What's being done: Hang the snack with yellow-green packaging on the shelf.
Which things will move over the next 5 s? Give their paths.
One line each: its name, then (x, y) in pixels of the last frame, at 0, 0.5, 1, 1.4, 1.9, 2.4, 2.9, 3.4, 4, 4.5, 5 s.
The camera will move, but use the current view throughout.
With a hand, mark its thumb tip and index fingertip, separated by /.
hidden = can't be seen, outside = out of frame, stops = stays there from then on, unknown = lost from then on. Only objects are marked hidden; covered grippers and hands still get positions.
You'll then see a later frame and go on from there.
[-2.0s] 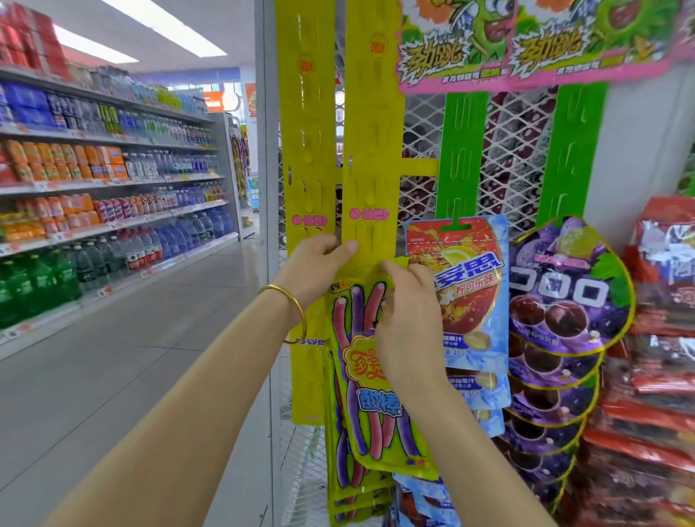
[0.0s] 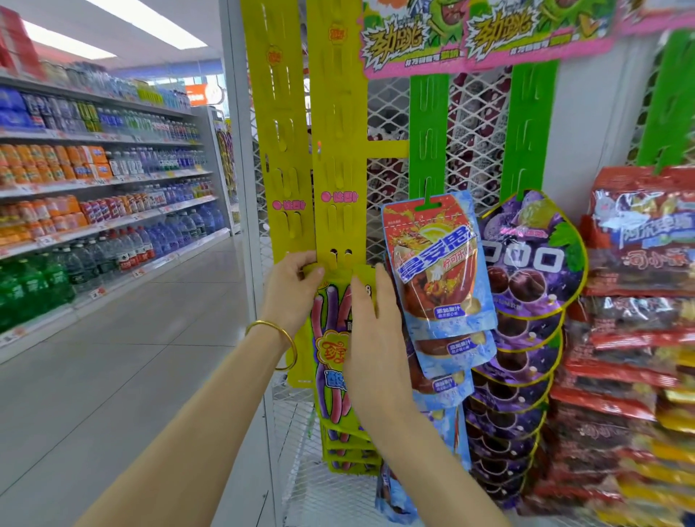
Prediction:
yellow-green candy packet: (341, 353) (345, 416) stops
yellow-green candy packet: hidden outside outside outside outside (373, 504) (363, 288) (356, 262) (351, 321) (356, 298) (358, 301)
left hand: (320, 267)/(328, 258) (323, 443)/(326, 417) outside outside outside (336, 398)/(336, 393) (310, 137)/(318, 163) (328, 133)/(323, 155) (331, 181)/(332, 204) (344, 197)/(329, 197) (338, 205)/(332, 194)

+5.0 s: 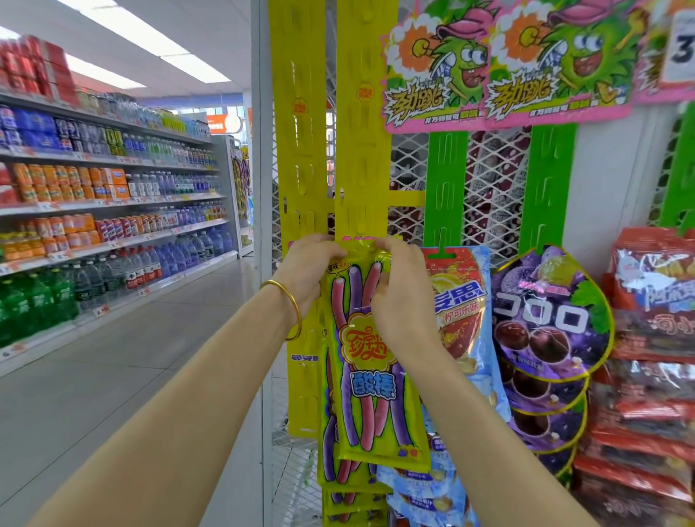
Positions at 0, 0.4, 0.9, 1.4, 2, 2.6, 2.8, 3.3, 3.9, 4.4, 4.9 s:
yellow-green candy packet: (371, 353) (366, 365) (366, 357) (362, 346) (361, 366) (360, 370) (361, 373) (353, 396) stops
left hand: (354, 250)/(347, 237) (353, 261)/(349, 253) (358, 247)/(350, 242) (359, 235)/(346, 257) (346, 274)/(344, 254) (333, 272)/(325, 255) (328, 272)/(321, 257) (354, 406)/(339, 377) outside outside outside
right hand: (379, 272)/(375, 231) (377, 288)/(377, 247) (383, 280)/(379, 243) (380, 274)/(376, 236) (375, 292)/(377, 254) (400, 319)/(389, 271) (413, 324)/(406, 282) (431, 441)/(415, 419) outside outside outside

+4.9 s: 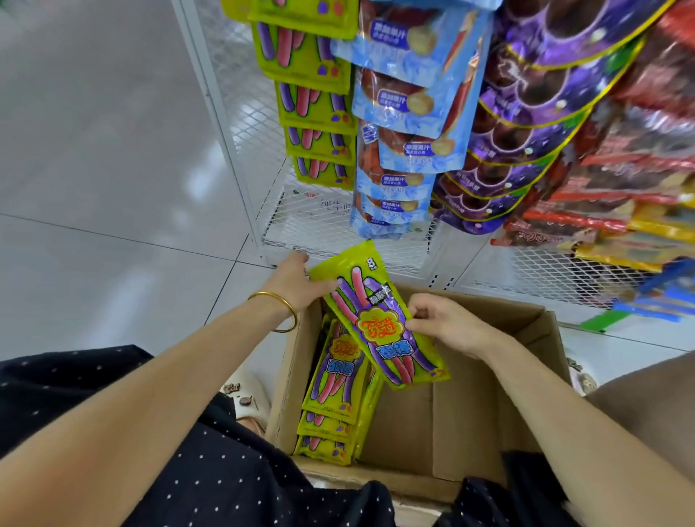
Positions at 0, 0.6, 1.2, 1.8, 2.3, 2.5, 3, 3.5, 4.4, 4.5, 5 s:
yellow-green candy packet: (380, 321) (328, 151) outside outside outside outside outside stops
yellow-green candy packet: (340, 367) (340, 367) hidden hidden hidden hidden hidden (341, 367) (355, 366) (362, 357) (362, 273)
left hand: (344, 286)/(317, 266) (274, 47)/(268, 48) unknown
right hand: (404, 325)/(411, 323) (336, 23)/outside unknown

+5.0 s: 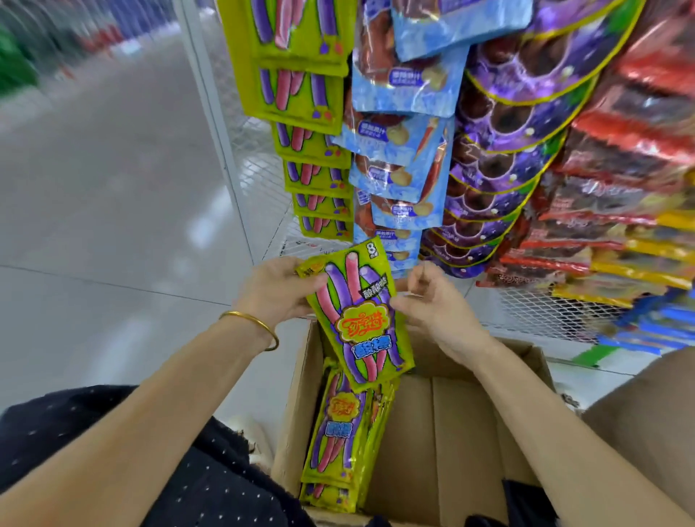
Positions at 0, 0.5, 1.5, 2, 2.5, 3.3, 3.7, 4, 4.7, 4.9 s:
yellow-green candy packet: (361, 317) (309, 105) outside outside outside outside outside outside outside outside
left hand: (326, 281)/(327, 274) outside unknown
right hand: (387, 303)/(411, 293) outside unknown

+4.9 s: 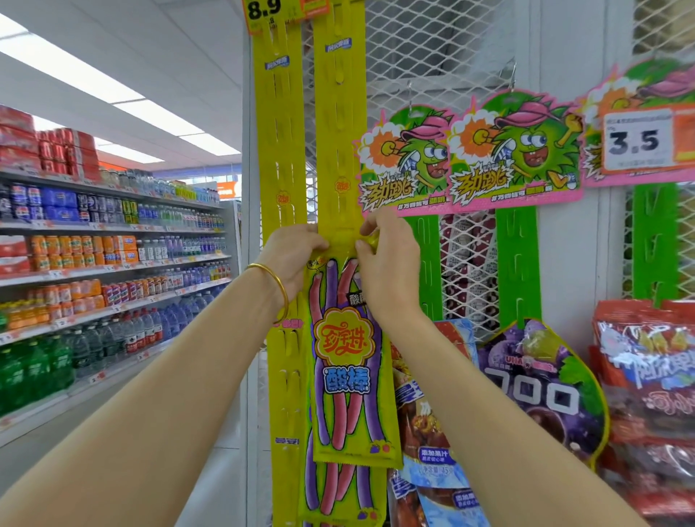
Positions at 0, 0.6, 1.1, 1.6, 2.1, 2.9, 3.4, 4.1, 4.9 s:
yellow-green candy packet: (349, 348) (347, 364) (349, 380) (360, 434) stops
yellow-green candy packet: hidden hidden hidden outside outside outside outside outside (366, 304)
left hand: (329, 246)/(334, 237) (312, 263)/(304, 247) (311, 292)/(291, 269) outside outside outside outside outside (326, 171)/(321, 192)
right hand: (361, 241)/(362, 229) (371, 257)/(374, 230) (375, 273)/(398, 245) outside outside outside outside outside (368, 203)/(358, 175)

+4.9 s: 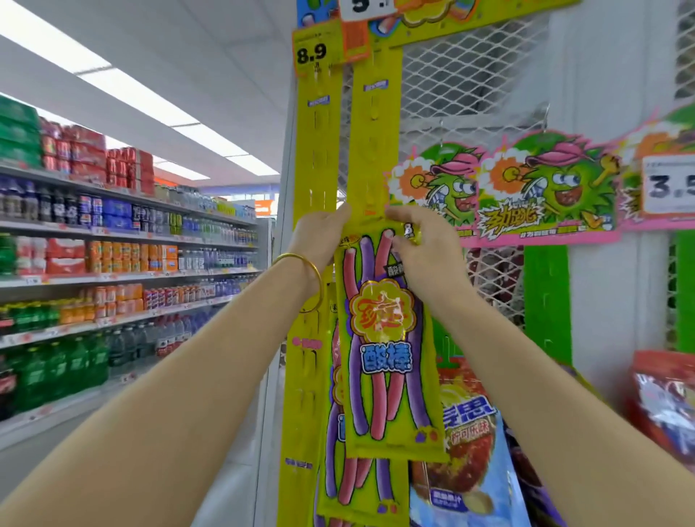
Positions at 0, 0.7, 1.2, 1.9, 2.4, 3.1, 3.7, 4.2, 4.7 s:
yellow-green candy packet: (386, 331) (380, 330) (387, 325) (377, 331) (364, 357) (364, 416) hidden hidden hidden
left hand: (355, 200)/(350, 219) (360, 224)/(352, 221) (362, 212)/(354, 220) (378, 209)/(360, 218) (345, 235)/(342, 226) outside outside outside outside
right hand: (394, 232)/(386, 205) (390, 243)/(381, 212) (397, 225)/(386, 203) (395, 233)/(384, 218) (387, 258)/(393, 246) outside outside outside outside

